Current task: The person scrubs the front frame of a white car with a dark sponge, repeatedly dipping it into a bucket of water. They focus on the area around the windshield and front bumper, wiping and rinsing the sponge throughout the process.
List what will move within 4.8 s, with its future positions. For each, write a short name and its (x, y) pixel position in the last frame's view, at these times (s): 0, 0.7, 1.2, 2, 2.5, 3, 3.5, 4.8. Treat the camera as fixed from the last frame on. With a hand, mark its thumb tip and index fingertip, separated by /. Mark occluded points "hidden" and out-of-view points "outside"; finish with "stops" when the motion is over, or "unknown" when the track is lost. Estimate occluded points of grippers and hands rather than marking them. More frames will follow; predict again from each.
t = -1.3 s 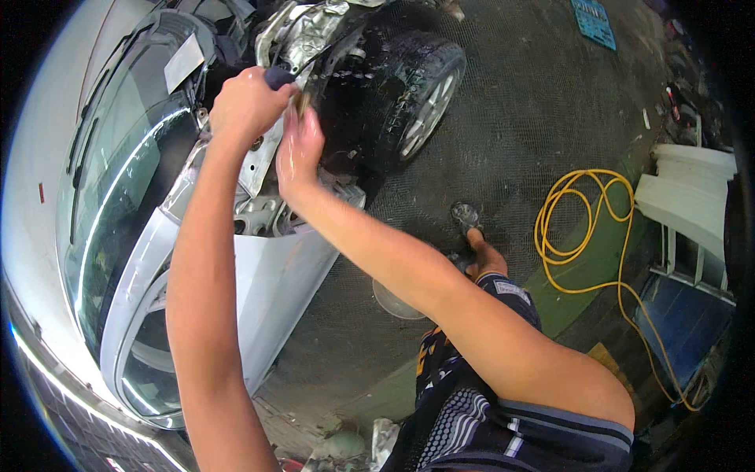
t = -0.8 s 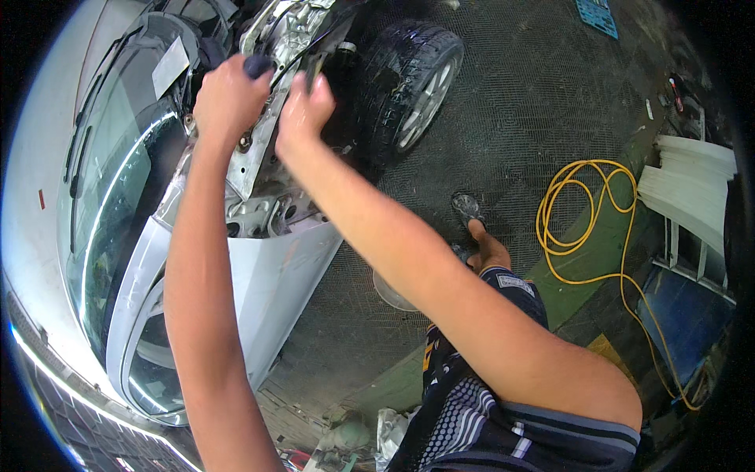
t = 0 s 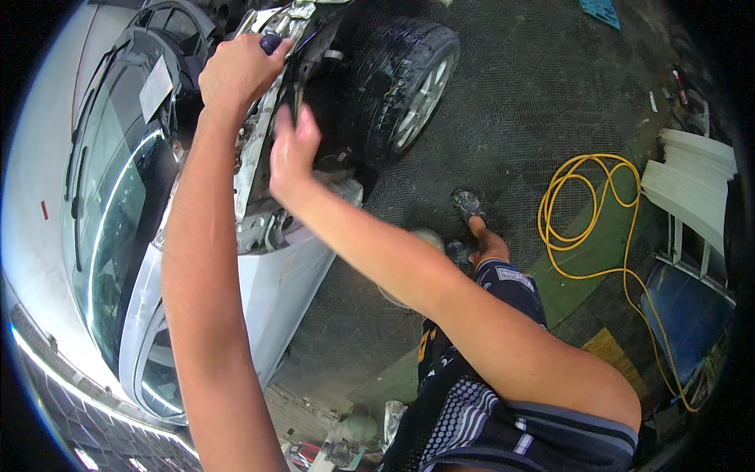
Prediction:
dark blue sponge cloth: (270, 45) (328, 295) (442, 265) (303, 243) (276, 204) (361, 288) (377, 291) (436, 270)
black sandpaper sheet: (296, 104) (337, 159) (440, 185) (309, 170) (318, 117) (287, 154) (284, 168) (418, 169)
left hand: (287, 45)/(260, 49) (336, 280)/(335, 282) (444, 254)/(441, 253) (312, 240)/(304, 237) (282, 188)/(281, 182) (366, 281)/(363, 280) (384, 287)/(375, 283) (430, 265)/(431, 263)
right hand: (281, 106)/(282, 97) (352, 153)/(351, 144) (443, 183)/(438, 182) (309, 171)/(308, 162) (316, 104)/(315, 102) (284, 168)/(271, 143) (284, 176)/(269, 161) (421, 166)/(414, 163)

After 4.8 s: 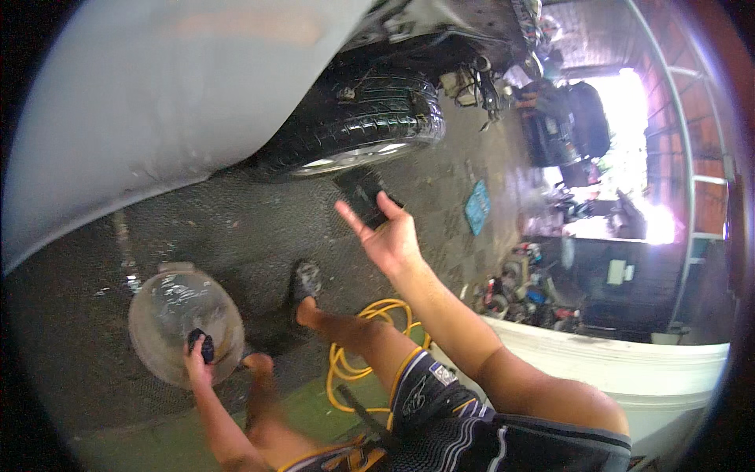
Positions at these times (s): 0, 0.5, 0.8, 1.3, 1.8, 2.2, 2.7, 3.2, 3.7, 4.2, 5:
dark blue sponge cloth: (202, 346) (316, 444) (519, 25) (519, 17) (528, 10) outside (387, 190) (200, 412) (253, 396) (194, 342) (200, 396)
black sandpaper sheet: (367, 195) (439, 61) (475, 49) (484, 54) (467, 54) (472, 52) (469, 63) (468, 61) (455, 63) (392, 178) (391, 188)
left hand: (199, 335)/(194, 334) (388, 364)/(279, 331) (533, 49)/(502, 21) (525, 34)/(509, 12) (529, 24)/(523, 7) outside (359, 220)/(406, 142) (225, 408)/(199, 366) (267, 398)/(246, 371) (205, 341)/(187, 327) (190, 392)/(190, 372)
right hand: (380, 194)/(365, 185) (448, 65)/(441, 56) (486, 41)/(475, 41) (493, 48)/(485, 45) (479, 44)/(463, 41) (482, 41)/(468, 38) (476, 48)/(466, 47) (475, 46)/(465, 44) (460, 55)/(453, 50) (400, 172)/(390, 165) (402, 183)/(391, 171)

